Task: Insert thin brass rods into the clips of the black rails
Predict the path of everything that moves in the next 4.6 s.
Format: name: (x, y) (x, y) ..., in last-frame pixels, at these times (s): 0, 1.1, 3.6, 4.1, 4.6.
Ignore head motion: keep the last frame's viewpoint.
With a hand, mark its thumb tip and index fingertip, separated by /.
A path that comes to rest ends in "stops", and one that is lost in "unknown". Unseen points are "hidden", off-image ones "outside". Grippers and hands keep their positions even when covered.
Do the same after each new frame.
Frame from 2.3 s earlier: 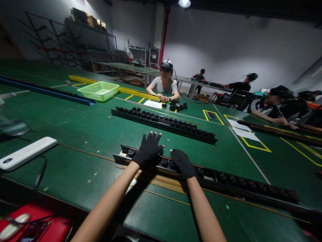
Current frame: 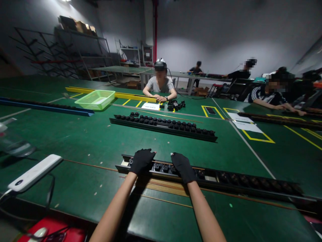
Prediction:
long black rail with clips: (199, 177) (199, 177) (199, 171) stops
thin brass rod: (164, 162) (164, 161) (167, 155) stops
left hand: (154, 156)/(155, 153) (166, 155)/(163, 151) (173, 154)/(172, 155) (173, 154)/(173, 154) (172, 145)/(172, 141)

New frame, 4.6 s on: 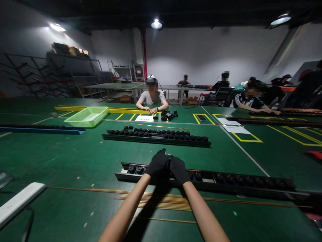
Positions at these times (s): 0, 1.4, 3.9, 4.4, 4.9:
left hand: (168, 155)/(168, 152) (146, 162)/(151, 157) (164, 167)/(164, 165) stops

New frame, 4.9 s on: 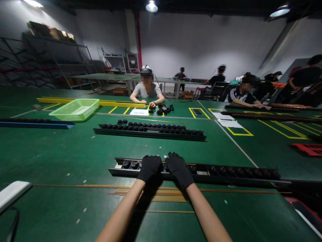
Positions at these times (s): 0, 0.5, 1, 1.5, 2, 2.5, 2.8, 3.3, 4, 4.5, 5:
right hand: (167, 158)/(168, 156) (173, 160)/(173, 152) (183, 157)/(183, 152) (186, 158)/(186, 157) (183, 158)/(184, 161) (176, 158)/(178, 163) (177, 160)/(177, 162) (167, 159)/(168, 162) (164, 157)/(164, 161) (161, 156)/(162, 159) (161, 159)/(163, 159)

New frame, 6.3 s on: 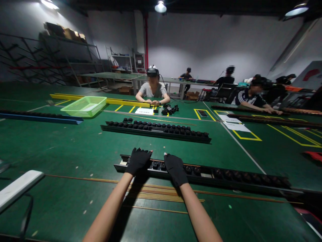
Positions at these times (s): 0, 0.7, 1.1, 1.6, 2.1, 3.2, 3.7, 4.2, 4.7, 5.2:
left hand: (148, 156)/(151, 152) (148, 157)/(151, 155) (142, 154)/(143, 153) (147, 146)/(146, 140) (151, 158)/(152, 156) (159, 162)/(160, 158) (164, 155)/(162, 152) (165, 162)/(165, 160) (165, 187)/(167, 172) (161, 214)/(162, 198)
right hand: (167, 156)/(167, 160) (166, 156)/(167, 160) (167, 156)/(167, 161) (166, 156)/(167, 160) (167, 156)/(166, 161) (166, 156)/(166, 160) (167, 154)/(166, 156) (167, 156)/(166, 154) (169, 153)/(165, 150) (171, 203)/(167, 188)

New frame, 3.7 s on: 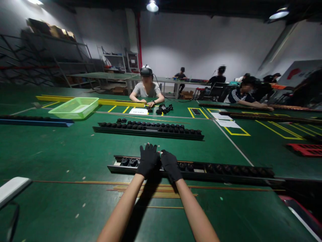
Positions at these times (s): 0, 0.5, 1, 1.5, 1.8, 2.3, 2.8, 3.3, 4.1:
left hand: (158, 154)/(157, 151) (160, 160)/(160, 159) (160, 185)/(162, 170) (157, 211)/(157, 195) (158, 210)/(158, 194) (158, 205)/(158, 190) (158, 207)/(158, 191) (157, 210)/(158, 195) (150, 213)/(156, 197)
right hand: (162, 153)/(161, 155) (162, 154)/(161, 152) (164, 151)/(160, 149) (166, 199)/(162, 185) (164, 209)/(165, 193) (165, 204)/(166, 189) (167, 205)/(166, 190) (168, 208)/(165, 193) (170, 194)/(165, 190)

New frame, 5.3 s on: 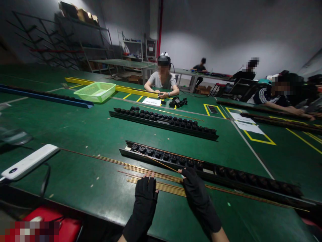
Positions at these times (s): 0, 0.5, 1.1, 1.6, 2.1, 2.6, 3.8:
thin brass rod: (175, 170) (169, 156) (169, 155) (167, 154) stops
left hand: (153, 188)/(155, 176) (153, 189)/(155, 177) (159, 172)/(156, 155) (160, 164)/(156, 147) (159, 161)/(156, 147) stops
right hand: (185, 179)/(180, 171) (186, 168)/(177, 159) (179, 162)/(174, 158) (181, 161)/(175, 158) (237, 150)/(236, 141) (214, 176)/(203, 170) (173, 143)/(173, 140)

